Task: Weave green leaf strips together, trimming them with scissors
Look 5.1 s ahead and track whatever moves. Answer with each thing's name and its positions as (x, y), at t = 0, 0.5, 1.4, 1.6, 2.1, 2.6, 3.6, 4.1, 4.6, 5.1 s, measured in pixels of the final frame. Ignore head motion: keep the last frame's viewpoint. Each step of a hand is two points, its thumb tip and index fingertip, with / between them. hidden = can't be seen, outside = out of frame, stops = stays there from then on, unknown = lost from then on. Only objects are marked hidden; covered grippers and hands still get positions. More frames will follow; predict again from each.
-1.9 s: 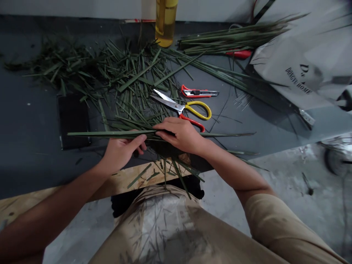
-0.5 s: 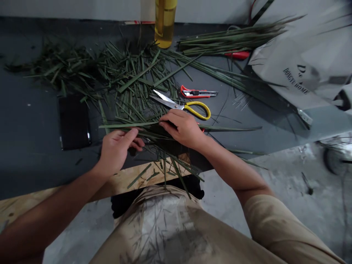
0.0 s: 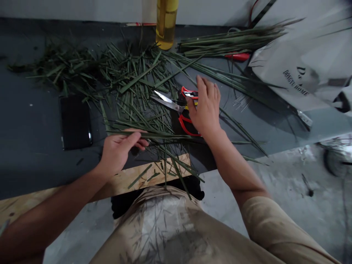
long green leaf strip: (176, 137) (153, 123) (130, 129) (133, 124) (121, 130) (107, 127) (107, 135) (101, 133) (96, 139) (94, 139)
long green leaf strip: (227, 114) (226, 107) stops
left hand: (142, 132)/(145, 135) (119, 116)/(120, 120) (136, 131)/(132, 127) (124, 126)/(120, 123) (133, 129)/(129, 126) (136, 128)/(134, 124) (139, 133)/(132, 130) (138, 133)/(132, 132) (143, 135)/(140, 135) (141, 132)/(141, 131)
right hand: (188, 97)/(188, 82) (166, 126)/(161, 128) (166, 131)/(155, 129) (166, 123)/(160, 121) (160, 129)/(158, 124) (158, 133)/(159, 130) (158, 135)/(159, 133) (154, 136)/(152, 132) (152, 137)/(154, 134) (156, 136)/(160, 136)

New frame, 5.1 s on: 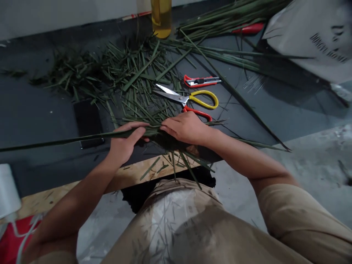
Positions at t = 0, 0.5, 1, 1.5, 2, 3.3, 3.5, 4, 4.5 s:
red and yellow scissors: (184, 100) (184, 100) (184, 100) (184, 100) (184, 100) (185, 102) (185, 99) (186, 105) (177, 130)
long green leaf strip: (105, 136) (119, 133) (121, 124) (112, 117) (111, 132) (104, 118) (100, 117) (99, 121) (102, 128)
left hand: (146, 127)/(147, 125) (149, 127)/(149, 130) (136, 118)/(134, 122) (118, 108)/(122, 116) (153, 134)/(150, 130) (109, 105)/(115, 103) (105, 104)/(109, 102) (104, 106)/(107, 103) unknown
right hand: (161, 129)/(165, 129) (164, 127)/(160, 127) (171, 117)/(163, 114) (176, 132)/(163, 120) (168, 128)/(160, 123) (194, 112)/(189, 98) (196, 111)/(187, 90) (194, 126)/(180, 115) (186, 145)/(168, 134)

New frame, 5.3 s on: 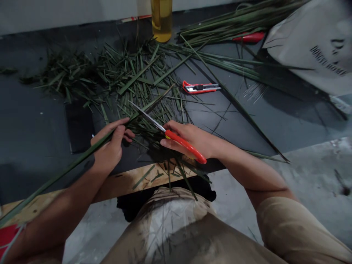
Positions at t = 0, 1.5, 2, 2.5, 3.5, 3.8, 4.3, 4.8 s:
red and yellow scissors: (167, 133) (180, 112) (180, 112) (182, 114) (185, 117) (188, 119) (161, 128) (162, 131)
long green leaf strip: (96, 147) (136, 102) (129, 109) (151, 108) (133, 119) (137, 131) (122, 151) (120, 152)
left hand: (124, 123)/(128, 118) (140, 154)/(152, 148) (126, 125)/(135, 125) (134, 142)/(147, 128) (133, 131)/(137, 130) (137, 141)/(139, 129) (132, 125)/(135, 131) (133, 131)/(135, 135)
right hand: (159, 143)/(166, 138) (177, 128)/(181, 126) (179, 127)/(180, 125) unknown

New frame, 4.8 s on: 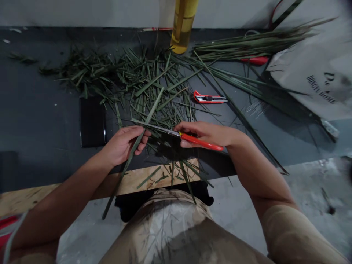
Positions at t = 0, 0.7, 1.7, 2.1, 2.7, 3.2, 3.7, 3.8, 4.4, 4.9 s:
red and yellow scissors: (178, 134) (188, 135) (183, 135) (181, 137) (180, 136) (179, 136) (177, 136) (178, 137) (178, 135) (190, 102)
long green leaf strip: (134, 150) (130, 155) (128, 157) (125, 166) (130, 168) (123, 167) (120, 170) (121, 170) (122, 167) (120, 154)
left hand: (148, 131)/(148, 135) (151, 138)/(143, 134) (147, 132)/(143, 132) (147, 132)/(143, 132) (147, 129)/(142, 131) (148, 128)/(142, 131) (144, 128)/(143, 130) (144, 128)/(143, 130) (145, 127)/(141, 129) (113, 98)/(113, 106)
right hand: (179, 147)/(174, 138) (190, 148)/(179, 140) (183, 147)/(176, 139) (181, 149)/(175, 139) (178, 148)/(174, 139) (177, 148)/(174, 140) (175, 147)/(174, 140) (175, 148)/(174, 140) (173, 143)/(176, 138) (192, 115)/(191, 105)

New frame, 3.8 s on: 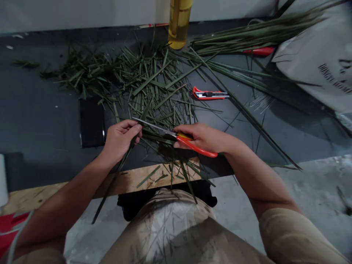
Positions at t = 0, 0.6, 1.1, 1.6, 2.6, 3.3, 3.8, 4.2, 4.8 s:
red and yellow scissors: (175, 135) (175, 133) (188, 99) (189, 102) stops
long green leaf strip: (118, 169) (119, 167) (117, 154) (142, 127) (163, 145) (162, 146) (160, 144) (143, 130) (126, 124)
left hand: (142, 127)/(140, 129) (142, 126)/(138, 128) (109, 98)/(109, 106) (117, 105)/(108, 113) (148, 134)/(145, 124) (156, 144)/(152, 133) (147, 132)/(142, 127) (133, 120)/(127, 117) (153, 142)/(150, 134)
right hand: (172, 146)/(172, 139) (171, 142)/(174, 137) (191, 112)/(190, 102) (170, 146)/(165, 141) (169, 149)/(172, 153) (164, 150)/(166, 153) (172, 155)/(161, 148) (170, 154)/(159, 144) (163, 146)/(165, 146)

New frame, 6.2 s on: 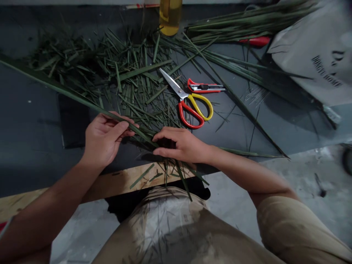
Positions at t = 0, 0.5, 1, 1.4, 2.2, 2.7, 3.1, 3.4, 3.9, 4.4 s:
long green leaf strip: (85, 101) (86, 104) (88, 106) (97, 110) (89, 117) (87, 124) (87, 119) (88, 127) (84, 130) (81, 110)
left hand: (134, 123)/(122, 119) (140, 132)/(134, 128) (133, 124)/(125, 122) (138, 129)/(130, 126) (138, 130)/(130, 128) (146, 136)/(143, 134) (143, 134)/(137, 135) (144, 138)/(141, 137) (153, 145)/(145, 142) (142, 133)/(133, 122)
right hand: (154, 153)/(153, 145) (157, 145)/(162, 144) (157, 139)/(161, 139) (160, 135)/(157, 135) (160, 134)/(162, 134) (157, 142)/(159, 143) (156, 146)/(157, 144) (156, 148)/(157, 145) (154, 148)/(153, 149) (176, 114)/(172, 112)

